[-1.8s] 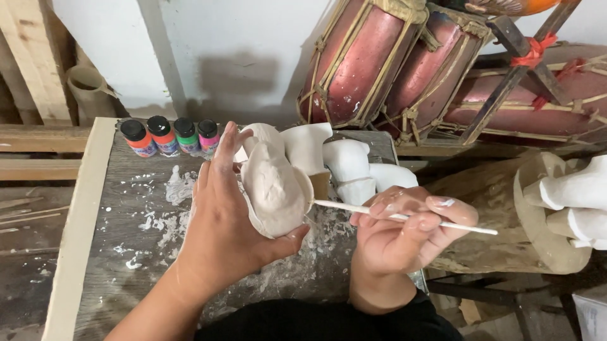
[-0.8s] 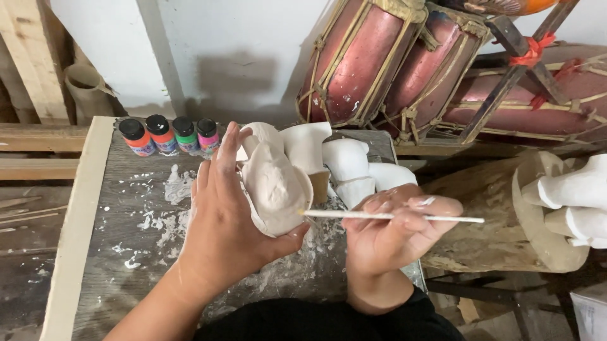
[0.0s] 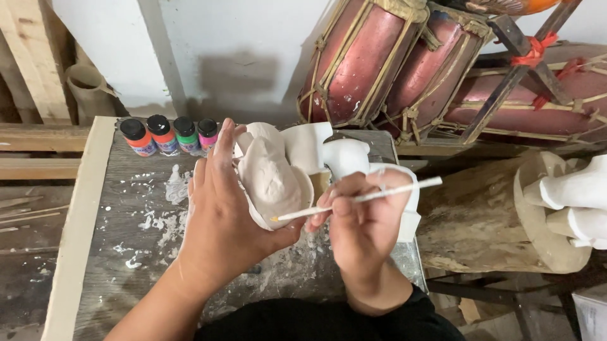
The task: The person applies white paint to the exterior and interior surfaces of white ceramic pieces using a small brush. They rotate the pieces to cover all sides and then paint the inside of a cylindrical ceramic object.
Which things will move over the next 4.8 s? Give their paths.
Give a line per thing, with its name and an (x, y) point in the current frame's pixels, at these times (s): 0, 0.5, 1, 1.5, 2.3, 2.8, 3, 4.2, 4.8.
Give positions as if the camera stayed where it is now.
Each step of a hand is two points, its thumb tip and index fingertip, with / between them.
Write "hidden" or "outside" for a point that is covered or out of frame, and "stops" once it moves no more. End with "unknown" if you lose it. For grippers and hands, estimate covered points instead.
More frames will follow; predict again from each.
small white paintbrush: (358, 199) (369, 217) (365, 219) (351, 178) (364, 236) (338, 181) (336, 180) (330, 159) (309, 174)
white paint cup: (303, 190) (304, 191) (304, 191) (303, 191) (303, 192) (250, 207) (249, 204) (264, 214) (261, 214)
left hand: (316, 225)/(227, 129) (314, 234)/(229, 131) (302, 225)/(232, 133) (300, 223)/(223, 130) (310, 224)/(230, 132) (303, 224)/(228, 133) (305, 228)/(240, 134) (306, 225)/(205, 128) (305, 228)/(206, 129)
right hand: (337, 203)/(364, 185) (343, 214)/(370, 212) (334, 213)/(370, 214) (359, 163)/(350, 151) (325, 227)/(360, 230) (348, 163)/(337, 163) (344, 164)/(337, 162) (322, 156)/(315, 165) (309, 184)/(290, 190)

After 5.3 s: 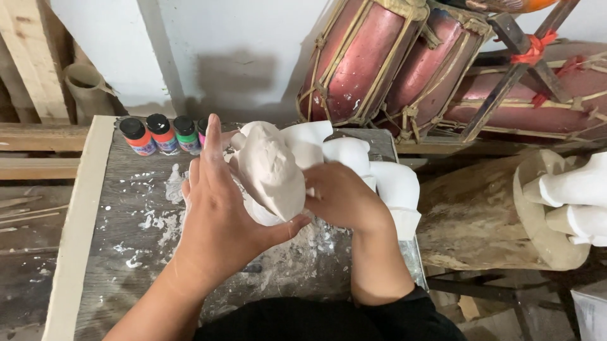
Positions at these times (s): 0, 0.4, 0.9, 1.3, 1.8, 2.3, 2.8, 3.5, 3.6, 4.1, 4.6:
small white paintbrush: (325, 170) (341, 169) (364, 167) (368, 196) (377, 205) (392, 199) (397, 195) (385, 203) (396, 201) (381, 219) (379, 193)
left hand: (306, 225)/(209, 126) (309, 227)/(210, 124) (310, 229)/(227, 124) (306, 227)/(222, 125) (308, 227)/(218, 125) (306, 225)/(224, 127) (308, 228)/(225, 125) (307, 227)/(220, 126) (308, 229)/(219, 126) (303, 228)/(214, 125) (307, 225)/(212, 126)
right hand: (302, 202)/(299, 204) (303, 198)/(304, 205) (396, 149)/(382, 152) (386, 196)/(372, 190) (392, 207)/(380, 202) (407, 201)/(398, 197) (414, 192)/(407, 190) (397, 205)/(392, 196) (408, 203)/(405, 198) (394, 223)/(388, 216) (398, 189)/(395, 184)

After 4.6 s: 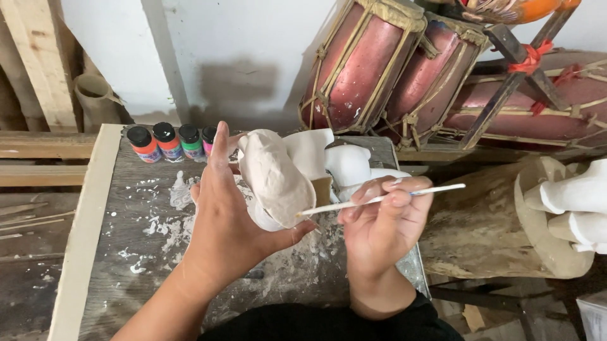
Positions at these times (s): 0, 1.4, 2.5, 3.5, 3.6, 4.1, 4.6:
small white paintbrush: (381, 199) (401, 212) (407, 192) hidden hidden (316, 163) (379, 204)
left hand: (310, 230)/(220, 134) (311, 231)/(219, 134) (311, 233)/(216, 132) (304, 245)/(212, 131) (305, 244)/(212, 131) (310, 247)/(220, 133) (314, 240)/(227, 133)
right hand: (400, 195)/(396, 190) (427, 214)/(418, 208) (434, 195)/(426, 194) (298, 211)/(315, 213) (298, 217)/(314, 219) (303, 174)/(301, 181) (416, 194)/(403, 195)

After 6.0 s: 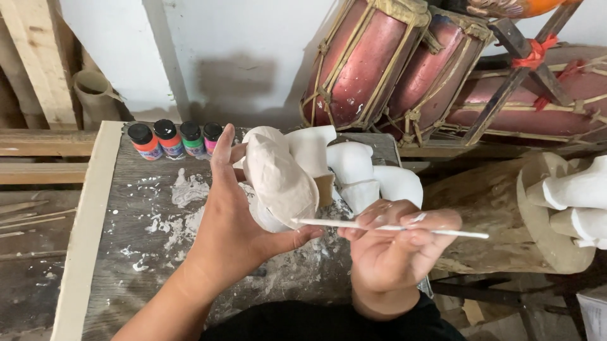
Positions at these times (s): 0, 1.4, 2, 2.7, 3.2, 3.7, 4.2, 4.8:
white ceramic figurine: (281, 181) (284, 183) (282, 183) (285, 184) (284, 184) (283, 184) (284, 185) (290, 191)
small white paintbrush: (390, 228) (397, 222) (417, 214) (415, 216) (408, 226) (399, 225) (414, 211) (395, 227)
white paint cup: (267, 218) (271, 222) (269, 221) (271, 222) (269, 223) (269, 222) (269, 223) (274, 228)
left hand: (315, 234)/(227, 131) (318, 237)/(225, 130) (318, 237)/(227, 130) (318, 239)/(231, 131) (314, 240)/(232, 134) (313, 241)/(229, 133) (317, 241)/(235, 133) (313, 252)/(245, 139)
right hand: (415, 236)/(415, 222) (422, 223)/(420, 216) (452, 217)/(443, 209) (441, 217)/(438, 209) (432, 228)/(427, 217) (425, 225)/(414, 217) (443, 215)/(432, 206) (418, 228)/(414, 219)

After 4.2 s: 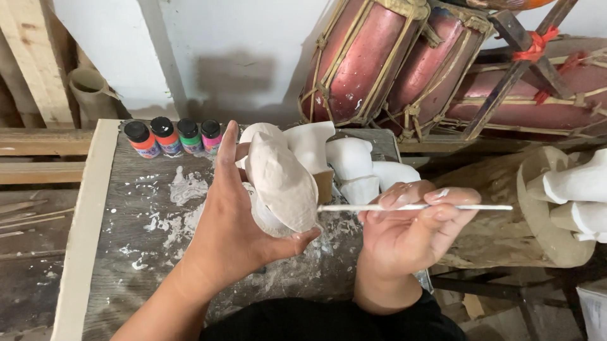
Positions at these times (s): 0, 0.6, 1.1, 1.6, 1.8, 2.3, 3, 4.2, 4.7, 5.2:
white ceramic figurine: (284, 182) (290, 188) (290, 191) (293, 191) (295, 193) (275, 196) (283, 221) stops
small white paintbrush: (414, 207) (395, 223) (416, 201) (412, 230) (423, 221) (424, 200) (384, 196) (401, 204) (410, 204) (398, 220)
white paint cup: (268, 221) (274, 225) (273, 227) (279, 227) (279, 228) hidden hidden hidden hidden hidden
left hand: (317, 239)/(233, 130) (313, 249)/(243, 135) (313, 248)/(241, 137) (307, 235)/(256, 140) (314, 221)/(260, 145) (250, 260)/(294, 190) (269, 310)/(291, 160) (266, 311)/(287, 159) (269, 315)/(288, 158) (272, 312)/(290, 158)
right hand: (444, 211)/(433, 202) (419, 224)/(415, 215) (448, 198)/(438, 192) (425, 237)/(449, 231) (441, 229)/(447, 224) (443, 206)/(468, 198) (404, 195)/(421, 179) (411, 201)/(436, 198) (426, 200)/(450, 193) (423, 219)/(442, 209)

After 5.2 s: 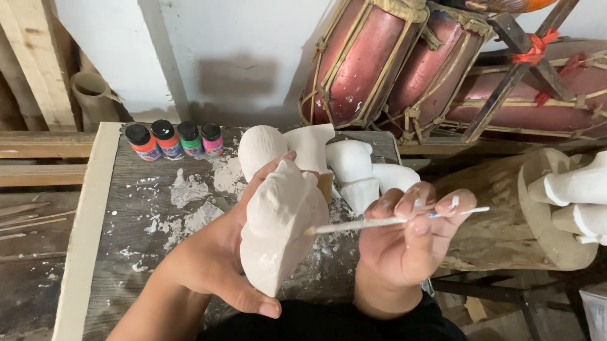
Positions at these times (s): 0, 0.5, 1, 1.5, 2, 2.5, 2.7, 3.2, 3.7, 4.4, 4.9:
white ceramic figurine: (281, 225) (282, 226) (281, 228) (283, 229) (280, 232) (281, 236) (284, 239) (282, 240) (283, 239) (292, 208) (292, 189)
small white paintbrush: (397, 220) (390, 222) (401, 211) (413, 203) (401, 213) (407, 189) (376, 188) (395, 197) (395, 182) (412, 170) (391, 206)
white paint cup: hidden hidden hidden hidden hidden hidden hidden hidden hidden (266, 241) (280, 228)
left hand: (271, 312)/(289, 158) (270, 310)/(289, 160) (272, 312)/(290, 162) (277, 314)/(292, 157) (274, 317)/(291, 162) (272, 320)/(285, 157) (272, 328)/(294, 163) (271, 327)/(291, 162) (273, 325)/(288, 163) (306, 275)/(250, 143) (306, 241)/(251, 140)
right hand: (422, 219)/(441, 210) (411, 220)/(433, 212) (419, 205)/(440, 203) (432, 200)/(449, 199) (420, 210)/(437, 206) (428, 187)/(446, 180) (394, 170)/(395, 156) (413, 190)/(426, 178) (411, 173)/(424, 167) (434, 167)/(446, 164) (392, 203)/(409, 197)

